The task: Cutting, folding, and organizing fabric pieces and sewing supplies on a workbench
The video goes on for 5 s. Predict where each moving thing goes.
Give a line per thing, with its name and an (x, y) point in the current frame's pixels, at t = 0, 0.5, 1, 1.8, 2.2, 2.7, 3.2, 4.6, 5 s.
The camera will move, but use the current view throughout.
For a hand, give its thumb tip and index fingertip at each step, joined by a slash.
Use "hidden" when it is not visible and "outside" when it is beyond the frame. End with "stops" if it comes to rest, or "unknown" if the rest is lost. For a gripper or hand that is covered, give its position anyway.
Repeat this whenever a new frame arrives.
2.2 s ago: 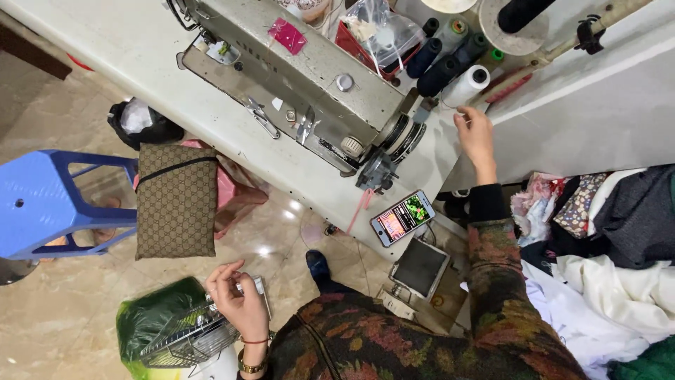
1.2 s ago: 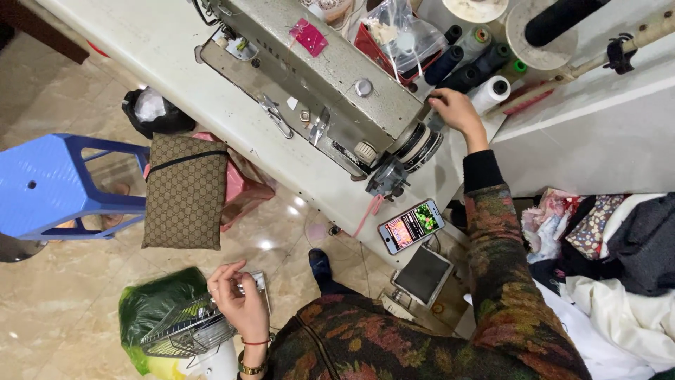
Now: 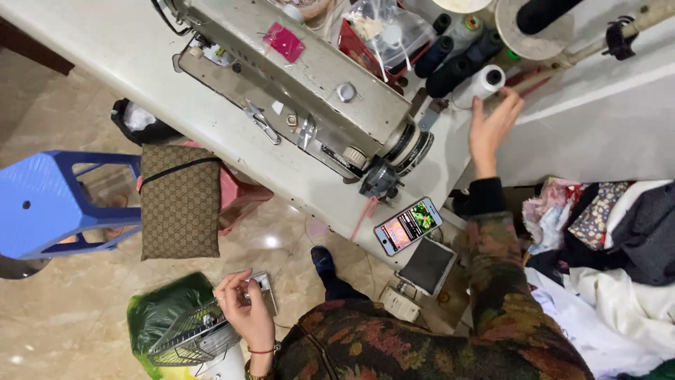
white thread cone: (480, 87) (480, 84) (501, 192) outside outside outside outside outside outside
left hand: (250, 282)/(251, 274) (244, 296)/(244, 289) (246, 343)/(245, 336) outside outside outside outside outside outside
right hand: (474, 96)/(496, 89) (474, 75)/(503, 70) (513, 184)/(542, 181) outside outside outside outside outside outside

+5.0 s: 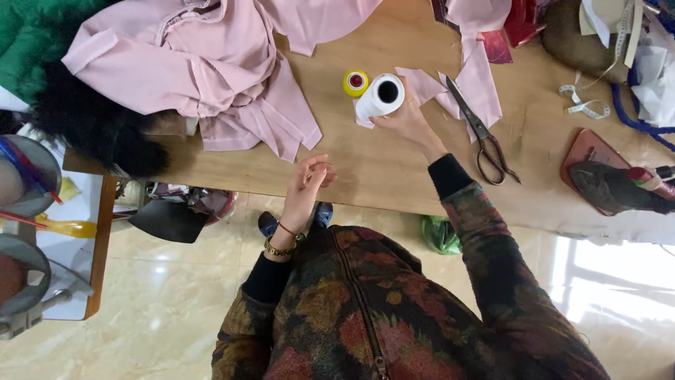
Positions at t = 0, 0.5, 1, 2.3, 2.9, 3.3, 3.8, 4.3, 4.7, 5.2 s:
red pen: (37, 179) (37, 179) (37, 179) (37, 179) (42, 179) (66, 178) (45, 166) stops
thin red stick tool: (21, 220) (21, 220) (21, 220) (21, 220) (21, 220) (21, 220) (21, 220) (11, 218) (197, 197) (213, 193)
left hand: (323, 167)/(324, 155) (306, 164)/(308, 152) (266, 174)/(261, 152) (90, 195)/(106, 190) (86, 188)/(103, 180) (122, 184)/(139, 179) (90, 177)/(109, 170) (67, 207)/(96, 199) (236, 196)/(248, 198) (238, 182)/(237, 178)
right hand: (367, 119)/(385, 77) (365, 123)/(390, 73) (362, 96)/(357, 104) (229, 199)/(222, 189) (220, 209)/(212, 200) (219, 208)/(210, 198) (214, 224)/(206, 214) (212, 226)/(204, 215) (201, 173)/(197, 181) (241, 185)/(233, 184)

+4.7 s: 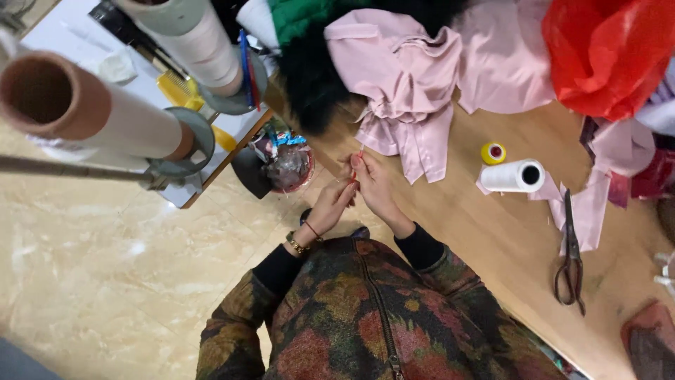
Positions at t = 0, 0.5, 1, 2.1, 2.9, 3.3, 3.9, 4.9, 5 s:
white thread cone: (513, 176) (513, 176) (513, 176) (522, 175) (562, 188) (572, 155) (567, 146) (575, 146) (575, 146)
yellow tape roll with red core: (494, 153) (494, 153) (494, 153) (494, 153) (494, 153) (494, 153) (488, 152) (546, 176) (547, 176)
thin red stick tool: (355, 169) (378, 172) (366, 170) hidden hidden hidden hidden outside outside
left hand: (354, 184)/(358, 191) (371, 175)/(372, 171) (340, 158)/(343, 153) (261, 103)/(245, 103) (462, 187)/(464, 171) (466, 181)/(470, 165) (483, 166)/(490, 141) (534, 176)/(546, 158) (529, 177)/(544, 163)
right hand: (354, 152)/(343, 156) (370, 178)/(365, 174) (363, 175)/(359, 173) (506, 177)/(550, 165) (546, 185)/(590, 176) (553, 156)/(594, 146) (548, 150)/(591, 137) (539, 183)/(544, 172) (539, 184)/(547, 172)

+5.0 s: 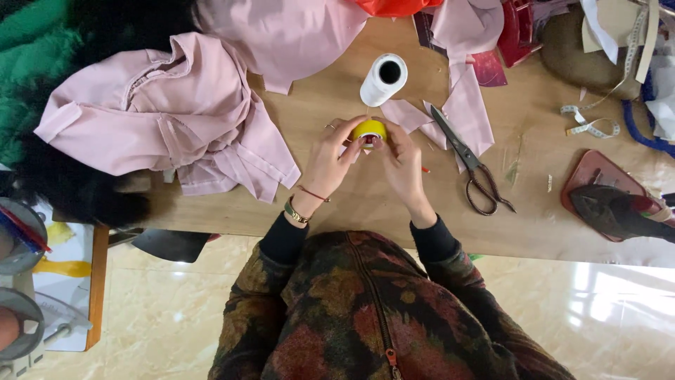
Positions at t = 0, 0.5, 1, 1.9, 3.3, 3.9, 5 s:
right hand: (375, 138)/(377, 119) (370, 140)/(377, 117) (375, 135)/(381, 118) (375, 139)/(380, 114) (368, 139)/(373, 116) (374, 136)/(378, 116) (401, 129)/(392, 108)

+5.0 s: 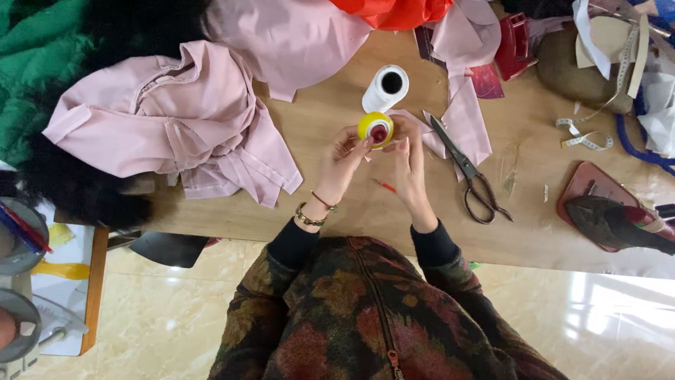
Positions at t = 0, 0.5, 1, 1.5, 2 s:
yellow tape roll with red core: (376, 130) (384, 137) (380, 144) (383, 145) (378, 133)
left hand: (369, 140)/(370, 132) (376, 144)/(377, 137) (370, 148)/(371, 145) (375, 145)/(378, 146) (371, 140)/(374, 132)
right hand: (403, 138)/(395, 117) (410, 126)/(385, 126) (393, 134)/(378, 131) (403, 129)/(381, 130) (386, 137)/(382, 120)

